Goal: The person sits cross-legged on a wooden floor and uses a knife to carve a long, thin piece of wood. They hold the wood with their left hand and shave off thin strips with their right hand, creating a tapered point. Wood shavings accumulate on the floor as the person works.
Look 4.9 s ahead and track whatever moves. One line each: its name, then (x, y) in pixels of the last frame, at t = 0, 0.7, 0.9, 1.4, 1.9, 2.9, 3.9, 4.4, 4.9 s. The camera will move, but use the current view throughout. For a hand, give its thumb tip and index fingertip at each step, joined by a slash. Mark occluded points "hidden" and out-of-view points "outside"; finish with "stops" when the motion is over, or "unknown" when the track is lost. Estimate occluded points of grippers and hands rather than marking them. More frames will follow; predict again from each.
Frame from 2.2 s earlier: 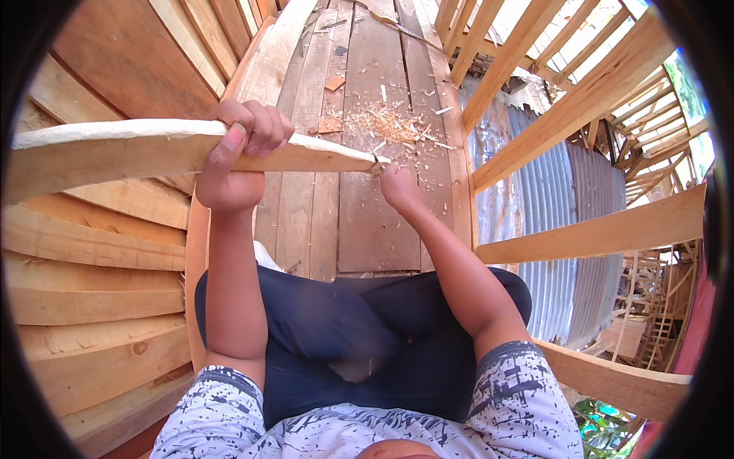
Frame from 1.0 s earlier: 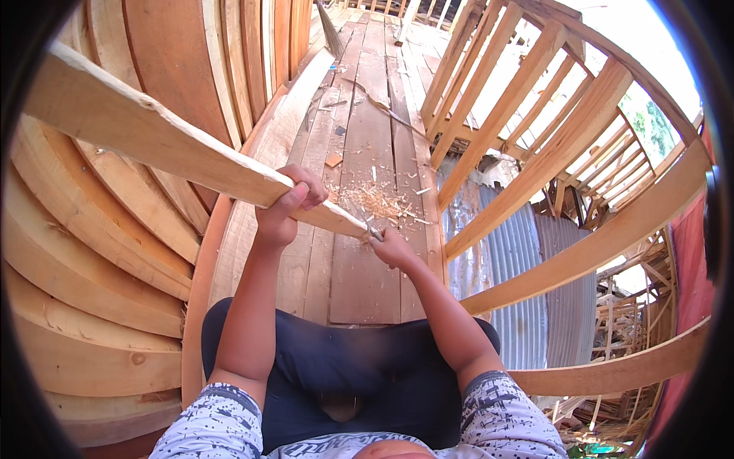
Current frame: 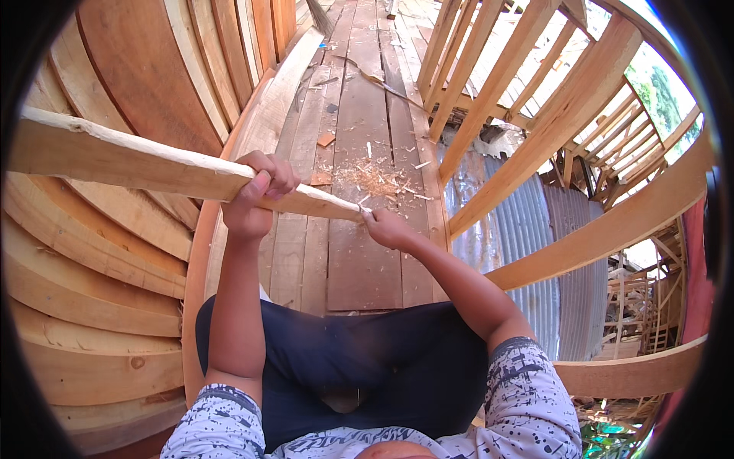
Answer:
long tapered piece of wood: (212, 179) (223, 169) (210, 177) (220, 174) (219, 179) (213, 174) (225, 169) (219, 168) (215, 174)
carving knife: (364, 211) (383, 215) (341, 202) (368, 205) (361, 208) (325, 194) (368, 204) (364, 204) (342, 199)
left hand: (262, 176)/(262, 188) (270, 164)/(277, 172) (254, 168)/(261, 177) (261, 166)/(259, 176) (253, 171)/(251, 180) (245, 154)/(248, 167) (259, 152)/(266, 158) (257, 152)/(261, 162) (257, 165)/(264, 168)
right hand: (365, 213)/(371, 226) (383, 216)/(394, 231) (345, 206)/(356, 221) (369, 207)/(377, 228) (364, 210)/(373, 227) (334, 202)/(341, 218) (369, 210)/(374, 226) (366, 207)/(373, 225) (345, 198)/(358, 220)

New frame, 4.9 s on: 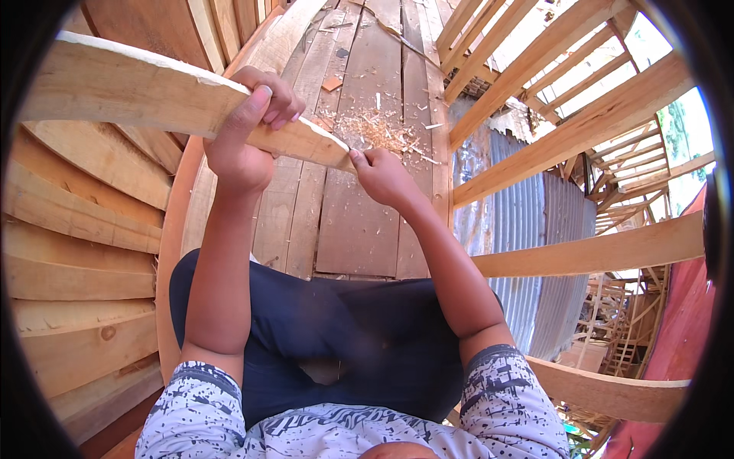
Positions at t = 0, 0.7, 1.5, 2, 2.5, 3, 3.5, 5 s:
long tapered piece of wood: (201, 103) (202, 103) (226, 120) (222, 115) (219, 109) (237, 119) (228, 139) (225, 118)
carving knife: (349, 149) (382, 174) (377, 179) (378, 175) (355, 162) (352, 154) (370, 173) (374, 167)
left hand: (258, 94)/(267, 99) (287, 122)/(294, 121) (269, 99)/(253, 102) (271, 86)/(259, 101) (275, 63)/(249, 72) (305, 100)/(307, 111) (325, 152)/(318, 162) (255, 98)/(256, 121)
right hand: (353, 149)/(363, 174) (385, 179)/(388, 195) (384, 173)/(380, 197) (386, 170)/(384, 192) (373, 165)/(367, 191) (367, 154)/(366, 174) (375, 177)/(376, 197) (377, 169)/(374, 190)

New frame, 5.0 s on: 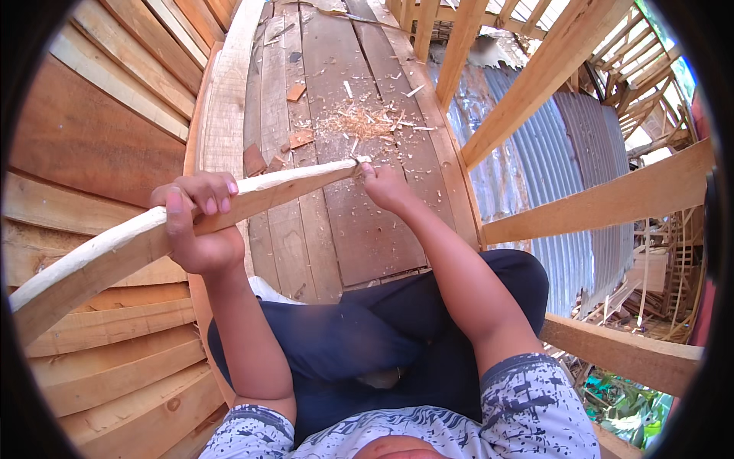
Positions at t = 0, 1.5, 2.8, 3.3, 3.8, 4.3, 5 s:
long tapered piece of wood: (158, 229) (161, 244) (152, 235) (156, 235) (156, 235) (157, 238) (163, 235)
carving knife: (359, 164) (350, 168) (328, 166) (293, 175) (322, 169) (300, 171) (331, 167)
left hand: (170, 199)/(188, 212) (182, 220)/(196, 232) (171, 198)/(185, 207) (177, 198)/(190, 206) (182, 193)/(193, 202) (181, 201)/(190, 208) (183, 202)/(193, 207)
right hand: (363, 166)/(370, 186) (351, 165)/(364, 190) (331, 168)/(344, 193) (308, 178)/(325, 204) (327, 170)/(340, 196) (312, 179)/(333, 203) (333, 169)/(345, 198)

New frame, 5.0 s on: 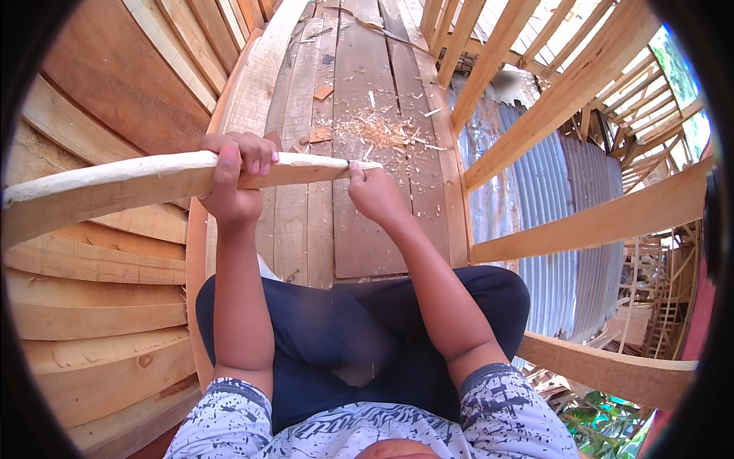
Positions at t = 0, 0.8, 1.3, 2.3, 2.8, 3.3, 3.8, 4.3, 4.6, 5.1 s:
carving knife: (350, 163) (385, 168) (347, 165) (327, 163) (362, 161) (353, 160) (366, 163) (344, 162) (366, 163) (337, 160)
left hand: (227, 148)/(232, 157) (230, 147)/(236, 164) (222, 151)/(228, 166) (222, 148)/(228, 164) (224, 143)/(230, 162) (219, 136)/(228, 153) (216, 136)/(226, 151) (213, 136)/(224, 150) stops
right hand: (352, 165)/(356, 194) (378, 171)/(380, 197) (350, 165)/(360, 196) (343, 165)/(349, 198) (360, 167)/(361, 194) (356, 162)/(357, 192) (363, 165)/(365, 192) (351, 163)/(356, 193) (365, 164)/(369, 189) (344, 160)/(350, 190)

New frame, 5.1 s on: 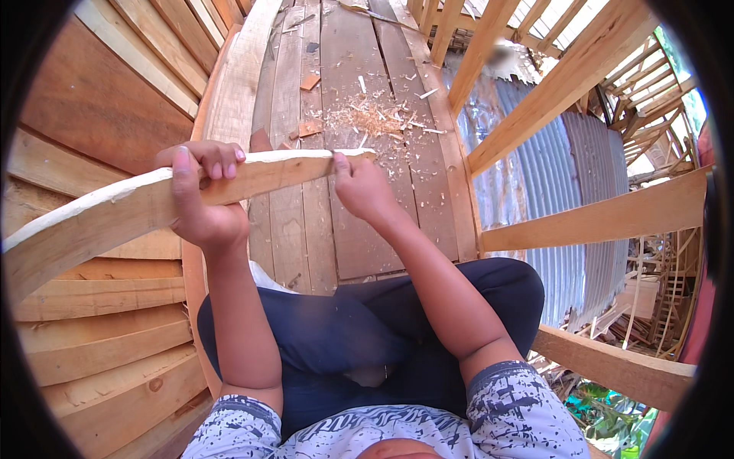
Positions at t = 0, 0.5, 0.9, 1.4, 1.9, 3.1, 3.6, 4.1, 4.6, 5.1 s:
long tapered piece of wood: (163, 199) (163, 192) (161, 192) (155, 188) (155, 210) (141, 206) stops
carving knife: (334, 153) (346, 151) (376, 156) (383, 157) (350, 148) (310, 163) (284, 171) (328, 159) (326, 158) (314, 160)
left hand: (178, 152)/(195, 168) (179, 146)/(198, 159) (182, 151)/(196, 167) (172, 154)/(188, 168) (171, 171)/(133, 142) (169, 173)/(156, 180) (169, 175)/(160, 183) (170, 166)/(164, 178) (168, 160)/(161, 178) (165, 159)/(161, 178)
right hand: (341, 153)/(350, 184) (362, 154)/(363, 183) (373, 165)/(376, 182) (384, 173)/(393, 178) (356, 152)/(360, 167) (314, 167)/(323, 193) (305, 171)/(317, 195) (323, 166)/(331, 192) (330, 165)/(336, 192) (322, 164)/(329, 192)

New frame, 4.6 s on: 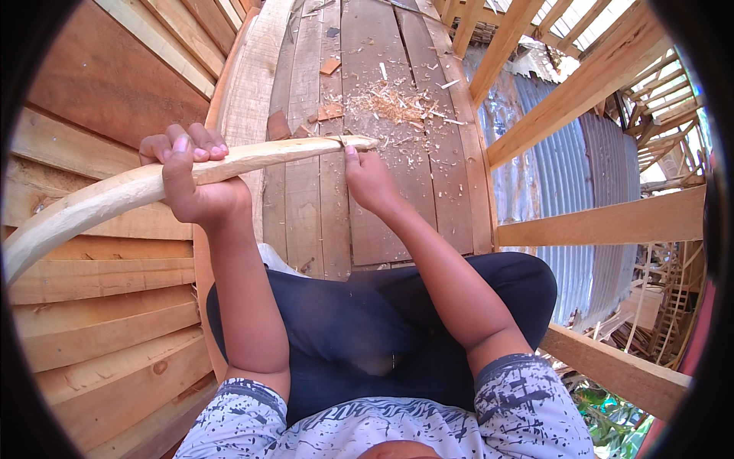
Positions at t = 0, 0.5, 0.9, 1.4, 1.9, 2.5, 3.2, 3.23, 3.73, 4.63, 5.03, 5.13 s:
long tapered piece of wood: (151, 184) (149, 188) (148, 185) (150, 185) (151, 177) (148, 184) (157, 182) (154, 184) (157, 187) (160, 178) (160, 176) (163, 169)
carving knife: (343, 143) (331, 145) (339, 143) (315, 145) (317, 145) (353, 141) (342, 144) (338, 146) (331, 147) (301, 146) (317, 142) (350, 139)
left hand: (182, 140)/(175, 158) (180, 139)/(174, 158) (180, 131)/(175, 153) (176, 130)/(172, 159) (179, 124)/(176, 151) (177, 131)/(170, 156) (191, 149)/(172, 153) (190, 150)/(171, 154) (195, 152)/(175, 157) (182, 134)/(171, 150) (178, 131)/(177, 153) (179, 120)/(175, 150)
right hand: (347, 151)/(352, 178) (339, 150)/(345, 178) (344, 148)/(351, 175) (327, 147)/(339, 172) (335, 152)/(341, 171) (359, 139)/(361, 166) (345, 147)/(351, 177) (344, 147)/(351, 177) (339, 150)/(350, 179) (312, 150)/(324, 178) (324, 146)/(331, 179) (351, 144)/(357, 173)

